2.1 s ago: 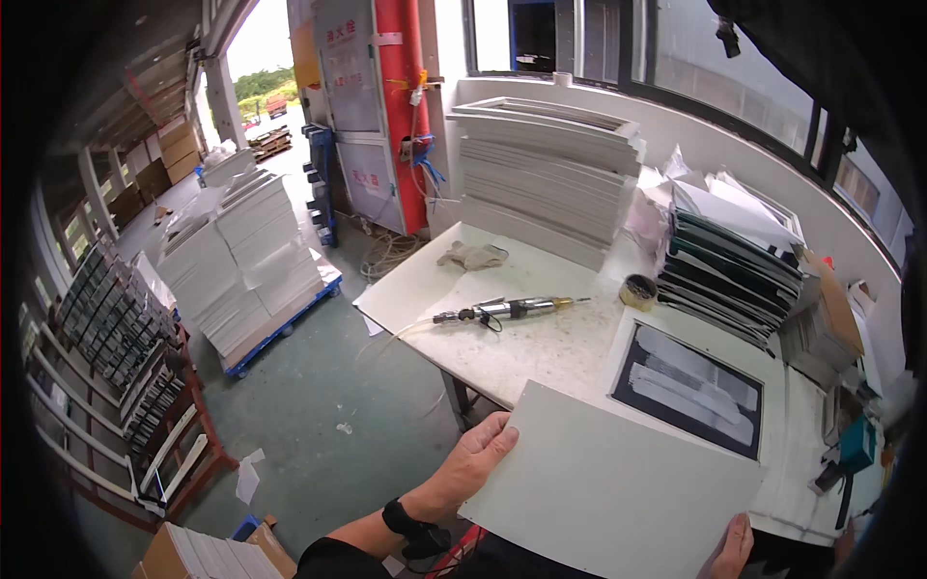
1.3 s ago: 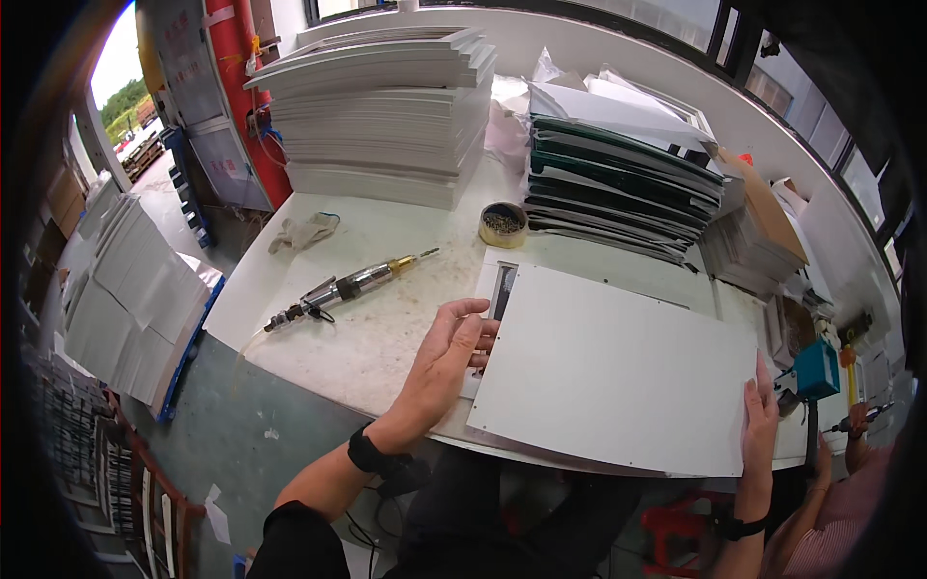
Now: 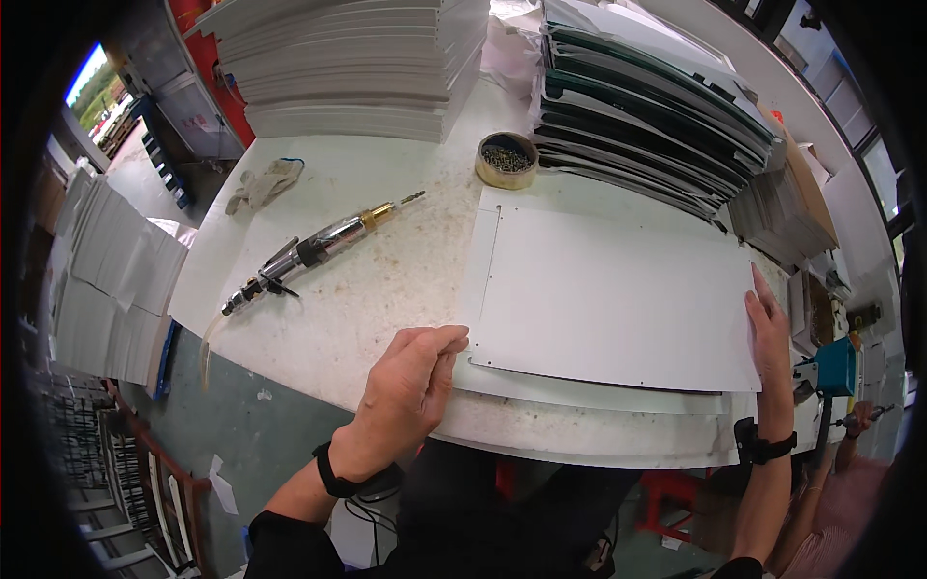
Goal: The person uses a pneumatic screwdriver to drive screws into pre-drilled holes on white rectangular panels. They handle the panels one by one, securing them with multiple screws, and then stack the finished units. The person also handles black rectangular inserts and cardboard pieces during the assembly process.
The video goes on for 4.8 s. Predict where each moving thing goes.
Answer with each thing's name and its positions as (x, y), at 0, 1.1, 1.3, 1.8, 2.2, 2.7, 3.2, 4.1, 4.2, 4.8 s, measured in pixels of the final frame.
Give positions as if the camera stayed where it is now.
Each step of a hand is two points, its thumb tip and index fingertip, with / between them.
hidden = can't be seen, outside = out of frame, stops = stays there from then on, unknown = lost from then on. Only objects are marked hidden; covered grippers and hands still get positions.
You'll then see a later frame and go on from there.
white rectangular panel: (623, 301) (621, 300) (622, 301) (622, 308) (584, 323) (575, 320) (594, 312) (601, 319) (601, 317) (566, 312)
left hand: (449, 357)/(461, 332) (485, 353)/(510, 242) (492, 345)/(517, 233) (485, 346)/(512, 233) (435, 348)/(472, 232) (440, 352)/(481, 243) (665, 307)/(677, 263) (586, 314)/(579, 234) (585, 313)/(576, 234) (548, 333)/(555, 256)
right hand: (751, 294)/(751, 269) (747, 296)/(747, 273) (746, 298)/(747, 275) (737, 303)/(745, 275) (692, 317)/(706, 289) (681, 316)/(700, 289) (679, 314)/(698, 288) (678, 395)/(700, 335) (672, 391)/(700, 324) (583, 385)/(595, 276)

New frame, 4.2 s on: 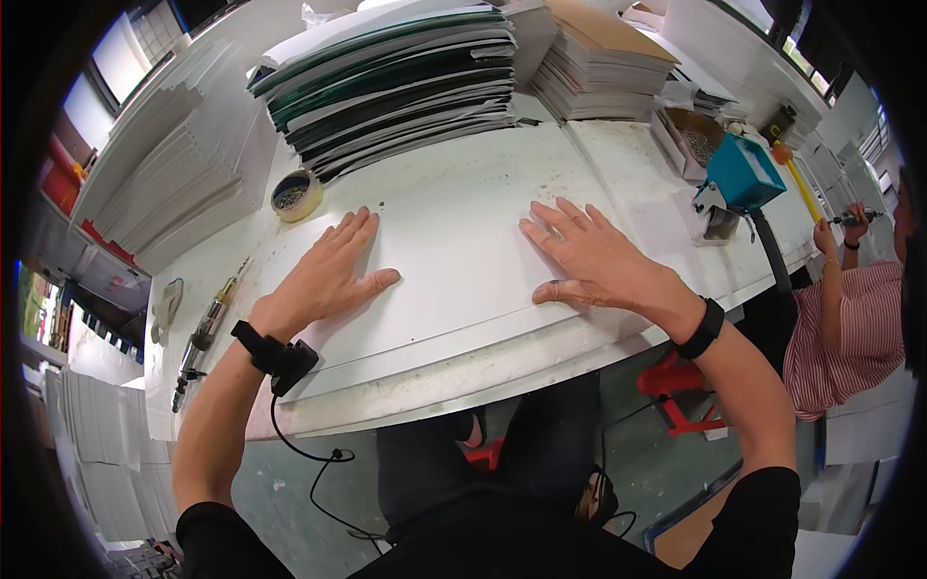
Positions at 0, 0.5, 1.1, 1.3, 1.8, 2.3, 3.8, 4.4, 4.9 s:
white rectangular panel: (432, 271) (394, 285) (356, 290) (354, 293) (361, 288) (388, 286) stops
silver pneumatic screwdriver: (206, 330) (206, 330) (206, 330) (206, 330) (206, 330) hidden (217, 120) (601, 114) (612, 136)
translucent air hose: (185, 442) (185, 442) (185, 442) (185, 442) (185, 442) (185, 442) hidden (219, 56) (255, 222)
left hand: (396, 277)/(369, 218) (369, 310)/(354, 246) (293, 413)/(281, 372) (294, 410)/(284, 373) (300, 409)/(283, 372) (297, 411)/(279, 374) (78, 440)/(83, 445) (291, 200)/(301, 187) (229, 304)/(218, 275)
right hand: (537, 300)/(532, 222) (432, 339)/(391, 242) (415, 342)/(327, 280) (362, 358)/(294, 288) (297, 343)/(288, 251) (461, 248)/(481, 182) (143, 121)/(159, 118) (573, 52)/(570, 59) (597, 88)/(591, 84)

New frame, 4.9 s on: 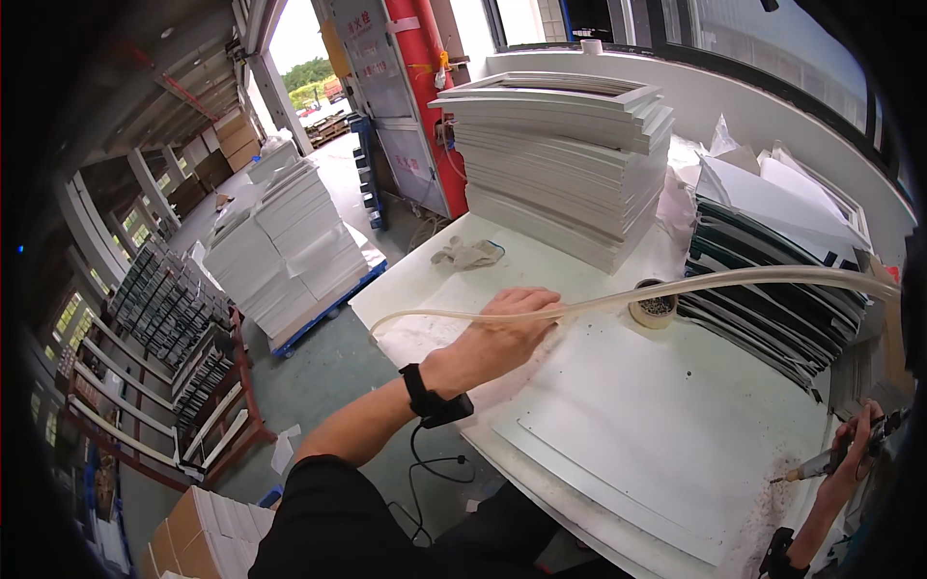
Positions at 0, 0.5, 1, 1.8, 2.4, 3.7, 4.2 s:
silver pneumatic screwdriver: (843, 453) (841, 445) (839, 453) (846, 464) (848, 460) (847, 459) (849, 497)
translucent air hose: (623, 300) (517, 146) (518, 228) (741, 306) (769, 236) (757, 252) (773, 293)
left hand: (546, 329)/(560, 303) (326, 232)/(319, 236) (308, 287)/(303, 274) (560, 285)/(561, 279) (645, 308)/(663, 303) (675, 388)/(680, 385) (670, 453)/(672, 452)
right hand: (865, 414)/(864, 405) (858, 412)/(858, 395) (859, 421)/(859, 405) (875, 423)/(871, 426) (872, 424)/(869, 422) (867, 418)/(865, 414) unknown

